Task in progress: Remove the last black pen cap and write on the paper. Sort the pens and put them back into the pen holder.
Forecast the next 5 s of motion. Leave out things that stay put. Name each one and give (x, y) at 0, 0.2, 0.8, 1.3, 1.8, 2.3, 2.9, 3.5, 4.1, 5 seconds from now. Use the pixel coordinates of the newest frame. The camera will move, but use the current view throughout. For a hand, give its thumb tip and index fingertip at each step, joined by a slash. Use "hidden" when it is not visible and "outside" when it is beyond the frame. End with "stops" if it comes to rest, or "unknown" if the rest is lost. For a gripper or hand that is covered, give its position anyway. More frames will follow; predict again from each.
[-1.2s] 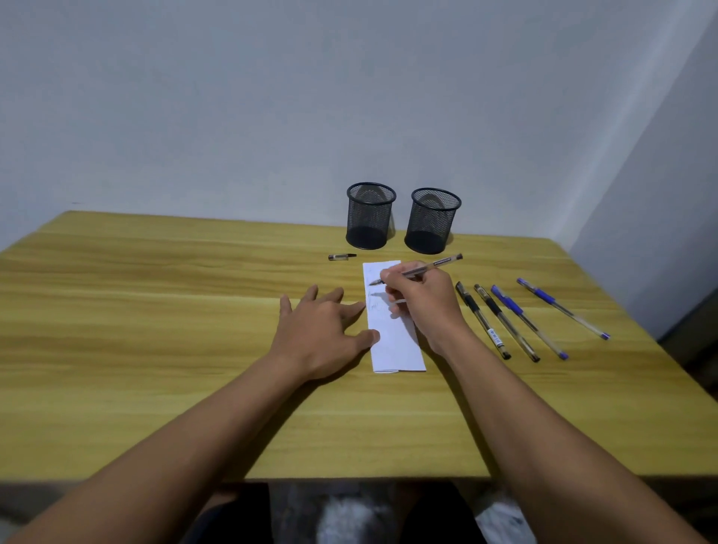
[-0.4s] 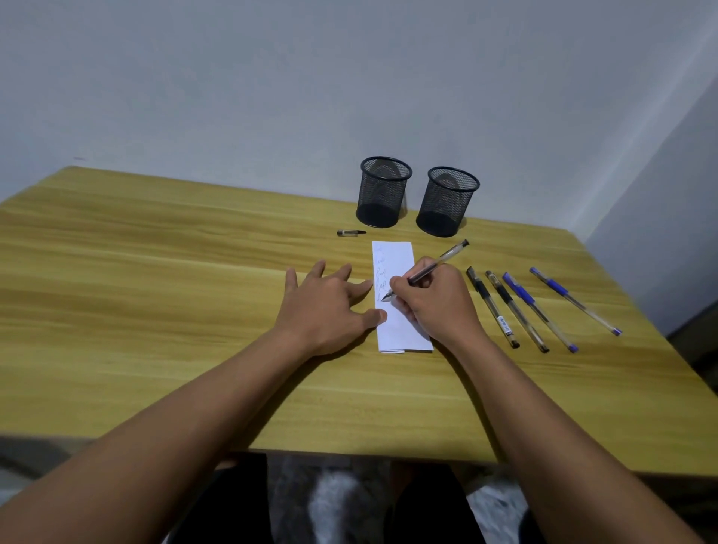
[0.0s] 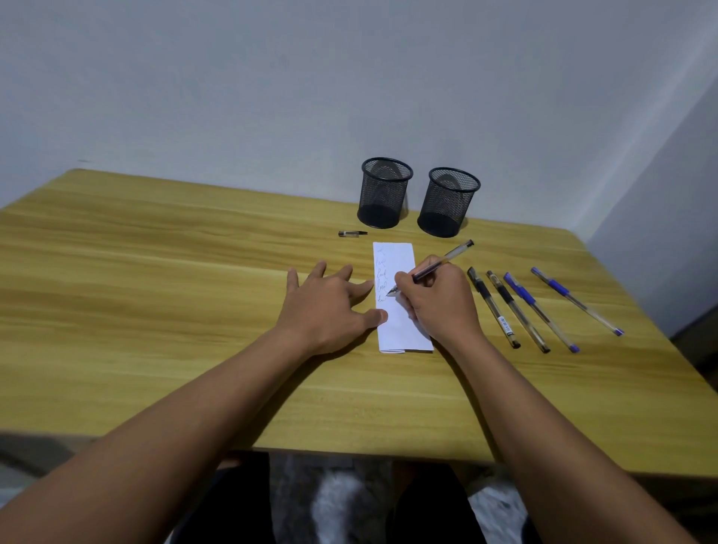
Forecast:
black pen: (430, 269) (432, 268) (436, 251) (452, 217) (484, 186) (501, 182) (484, 254) (457, 299) (455, 294) (455, 276)
black pen cap: (352, 233) (352, 233) (352, 233) (348, 218) (395, 188) (429, 183) (459, 221) (446, 271) (446, 270) hidden
left hand: (386, 308)/(373, 275) (387, 308)/(373, 275) (346, 248)/(350, 255) (350, 221)/(354, 219) (393, 189)/(398, 177) (418, 182)/(432, 180) (420, 219)/(418, 197) (405, 295)/(395, 266) (407, 287)/(397, 267) (539, 301)/(492, 298)
right hand: (400, 275)/(405, 287) (401, 277)/(407, 287) (406, 250)/(405, 264) (429, 214)/(424, 220) (451, 181)/(452, 182) (462, 174)/(463, 180) (497, 266)/(486, 268) (453, 301)/(457, 305) (459, 296)/(467, 291) (541, 300)/(576, 300)

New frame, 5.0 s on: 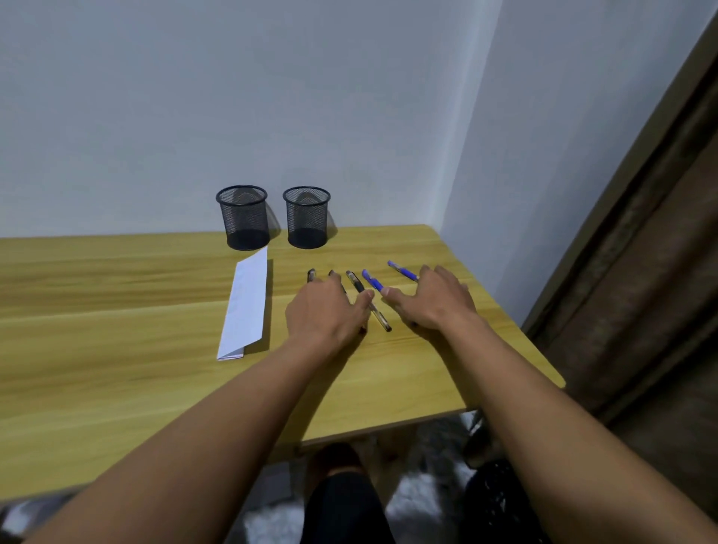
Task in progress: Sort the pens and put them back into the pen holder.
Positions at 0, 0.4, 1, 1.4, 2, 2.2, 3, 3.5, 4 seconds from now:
bunch of black pens: (350, 301) (357, 304) (340, 300) (341, 299) (346, 291) (349, 274) (245, 140) (215, 126) (234, 161)
bunch of blue pens: (406, 289) (411, 293) (406, 294) (411, 294) (417, 290) (423, 275) (315, 153) (285, 136) (296, 171)
left hand: (373, 288)/(343, 293) (361, 291)/(345, 286) (360, 290)/(328, 280) (357, 294)/(336, 286) (357, 287)/(358, 264) (359, 271)/(362, 246) (258, 140)/(247, 98) (228, 132)/(219, 109) (241, 163)/(232, 154)
right hand: (383, 287)/(420, 281) (390, 294)/(417, 296) (400, 296)/(406, 282) (406, 298)/(403, 291) (418, 291)/(406, 294) (423, 277)/(413, 278) (315, 160)/(314, 145) (290, 148)/(291, 137) (299, 180)/(300, 171)

